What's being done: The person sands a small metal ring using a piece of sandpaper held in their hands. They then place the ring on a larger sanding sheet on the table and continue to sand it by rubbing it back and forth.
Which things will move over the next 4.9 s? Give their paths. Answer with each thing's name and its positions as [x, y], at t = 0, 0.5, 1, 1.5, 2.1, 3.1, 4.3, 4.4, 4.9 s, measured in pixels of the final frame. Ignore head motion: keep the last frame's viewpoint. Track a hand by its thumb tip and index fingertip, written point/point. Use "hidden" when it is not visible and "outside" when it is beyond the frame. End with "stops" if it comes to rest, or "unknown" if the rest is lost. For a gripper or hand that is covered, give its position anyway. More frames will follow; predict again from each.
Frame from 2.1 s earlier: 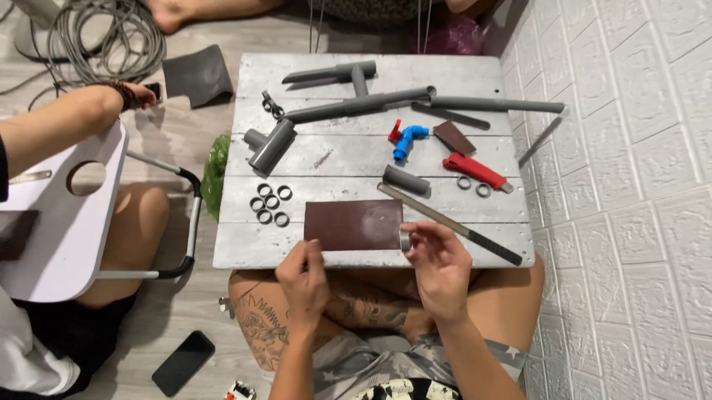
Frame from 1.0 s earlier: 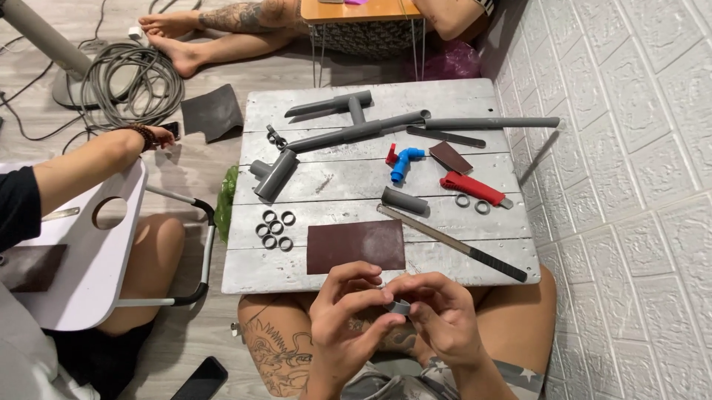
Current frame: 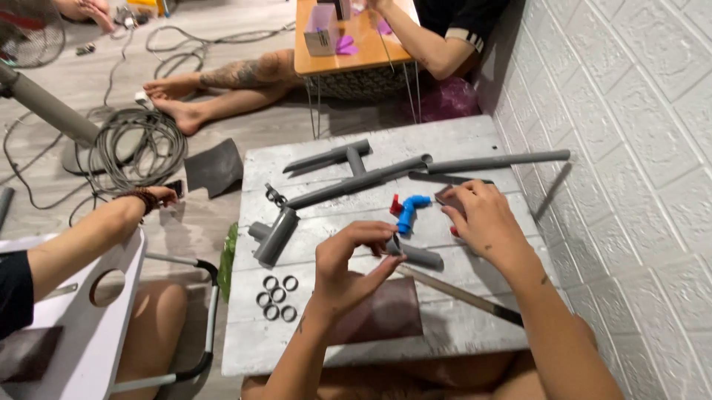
small grey ring: [394, 247] [381, 201] [370, 193] [369, 196] [373, 202] [374, 201] [385, 211] [377, 204] [383, 209]
small folded brown sandpaper piece: [447, 197] [454, 194] [381, 186] [382, 199] [377, 193] [379, 196] [381, 194] [382, 198] [391, 194]
left hand: [403, 254]/[394, 233] [385, 207]/[378, 193] [374, 201]/[366, 183] [373, 203]/[365, 190] [376, 210]/[371, 194] [377, 209]/[371, 196] [386, 218]/[384, 208] [379, 211]/[376, 201] [384, 216]/[378, 204]
right hand: [443, 209]/[445, 198] [450, 202]/[458, 200] [391, 200]/[384, 184] [386, 206]/[375, 194] [387, 206]/[373, 191] [389, 204]/[374, 194] [396, 200]/[380, 198] [397, 204]/[378, 203] [408, 197]/[389, 196]

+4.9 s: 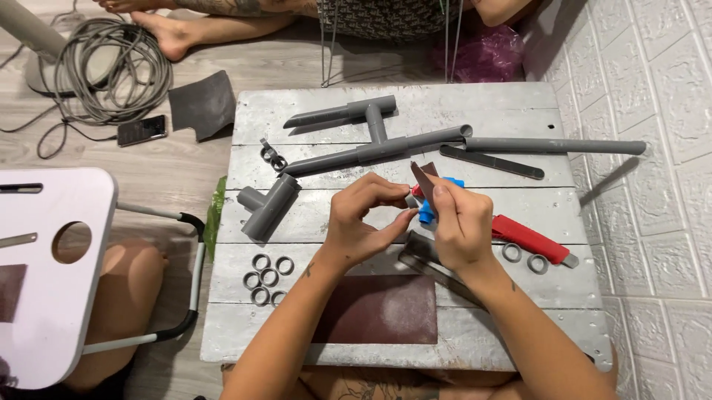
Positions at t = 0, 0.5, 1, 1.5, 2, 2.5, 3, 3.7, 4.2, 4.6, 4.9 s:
small grey ring: [412, 201] [401, 191] [403, 192] [388, 183] [381, 178] [392, 189] [395, 187] [408, 194] [397, 185] [408, 204] [395, 186]
small folded brown sandpaper piece: [426, 183] [418, 192] [418, 192] [436, 171] [417, 178] [406, 185] [409, 177] [416, 181] [411, 192] [407, 189] [406, 179]
left hand: [412, 210]/[407, 194] [404, 201]/[396, 181] [406, 203]/[400, 183] [392, 193]/[377, 184] [383, 189]/[373, 177] [395, 198]/[389, 177] [397, 200]/[390, 174] [406, 203]/[404, 180] [401, 196]/[391, 178] [413, 214]/[404, 201] [398, 197]/[390, 181]
right hand: [444, 187]/[418, 181] [435, 200]/[406, 184] [434, 205]/[407, 185] [448, 188]/[428, 162] [418, 198]/[411, 172] [399, 214]/[397, 176] [417, 210]/[407, 164] [421, 204]/[418, 157] [413, 214]/[411, 178] [412, 227]/[407, 177] [414, 218]/[408, 183]

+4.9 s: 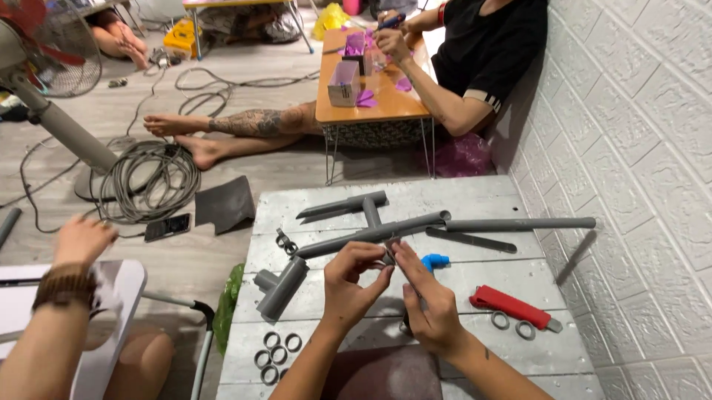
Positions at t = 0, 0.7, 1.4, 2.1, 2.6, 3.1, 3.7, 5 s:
small grey ring: [388, 258] [383, 254] [380, 250] [338, 235] [381, 251] [391, 263] [389, 258] [352, 257]
left hand: [392, 267]/[384, 253] [389, 261]/[379, 248] [383, 258]/[374, 243] [345, 240]/[328, 236] [388, 260]/[375, 246] [394, 273]/[387, 255] [396, 266]/[388, 253] [371, 256]/[361, 264]
right hand: [405, 284]/[398, 254] [408, 285]/[391, 256] [420, 269]/[412, 241] [417, 271]/[405, 256] [409, 273]/[401, 246] [406, 274]/[387, 259] [401, 272]/[385, 241] [407, 266]/[400, 249]

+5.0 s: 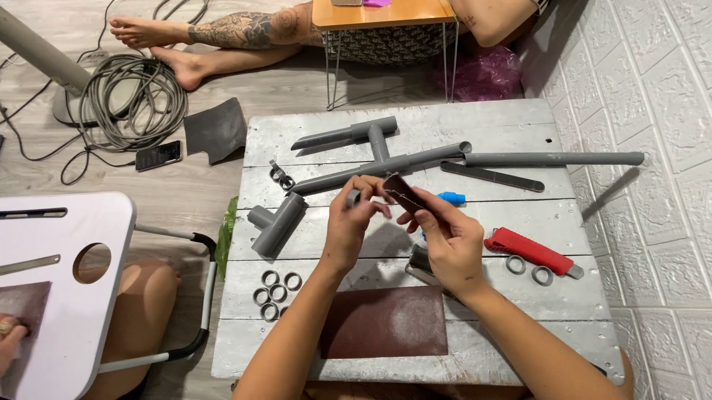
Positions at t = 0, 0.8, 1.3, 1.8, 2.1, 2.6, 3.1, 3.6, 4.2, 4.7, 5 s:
small grey ring: [354, 199] [350, 198] [351, 200] [367, 197] [388, 195] [398, 199] [401, 198] [399, 197] [392, 192] [405, 200] [393, 195]
small folded brown sandpaper piece: [404, 194] [393, 204] [401, 200] [411, 195] [421, 194] [414, 198] [414, 199] [407, 197] [401, 199] stops
left hand: [376, 198]/[365, 206] [411, 209]/[366, 206] [410, 202]/[368, 207] [376, 196]/[378, 202] [393, 203]/[401, 174] [405, 210]/[391, 193] [406, 210]/[396, 189] [401, 206]/[393, 186] [395, 204]/[386, 188] [403, 210]/[397, 196] [397, 206]/[389, 189]
right hand: [418, 211]/[411, 191] [404, 218]/[390, 235] [405, 212]/[396, 211] [418, 212]/[409, 204] [428, 210]/[423, 186] [420, 214]/[415, 186] [416, 216]/[414, 184] [416, 216]/[409, 189] [411, 223]/[403, 194] stops

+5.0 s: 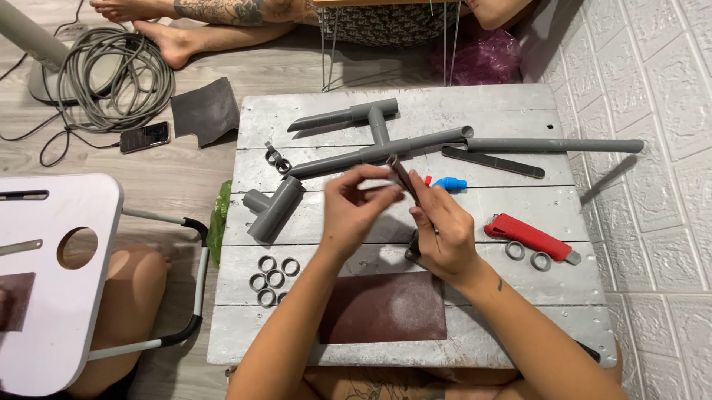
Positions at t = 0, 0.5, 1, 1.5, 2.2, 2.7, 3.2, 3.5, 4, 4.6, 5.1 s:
small grey ring: [396, 179] [408, 190] [403, 183] [406, 186] [406, 188] stops
small folded brown sandpaper piece: [405, 182] [420, 181] [414, 180] [426, 193] [421, 197] [423, 199] [430, 202] [432, 201] [424, 195] [421, 192] [425, 196]
left hand: [400, 190]/[392, 173] [410, 202]/[403, 181] [406, 197]/[398, 175] [411, 197]/[404, 177] [413, 200]/[402, 179] [418, 204]/[408, 180] [419, 203]/[412, 179] [415, 197]/[412, 180] [411, 198]/[408, 180] stops
right hand: [416, 208]/[412, 176] [437, 202]/[427, 172] [417, 194]/[419, 178] [420, 187]/[419, 185] [420, 191]/[416, 190] [421, 188]/[419, 189] [422, 192]/[429, 190] [426, 189]/[429, 187] [419, 190]/[414, 180] [422, 195]/[412, 181] [425, 198]/[416, 183]

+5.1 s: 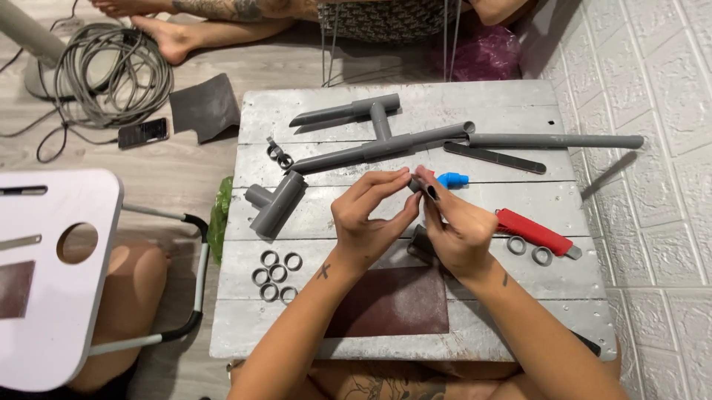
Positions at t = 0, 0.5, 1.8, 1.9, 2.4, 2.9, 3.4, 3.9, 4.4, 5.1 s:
small grey ring: [415, 183] [415, 183] [403, 172] [403, 172] [407, 176] [413, 181] [412, 181] [415, 188] [417, 191] [411, 183]
left hand: [417, 191]/[411, 176] [417, 189]/[411, 175] [397, 180]/[398, 151] [400, 181]/[398, 148] [403, 179]/[411, 160] [411, 185]/[418, 164] [410, 186]/[417, 166] [414, 192]/[421, 175] [418, 194]/[422, 177] [410, 187]/[416, 168]

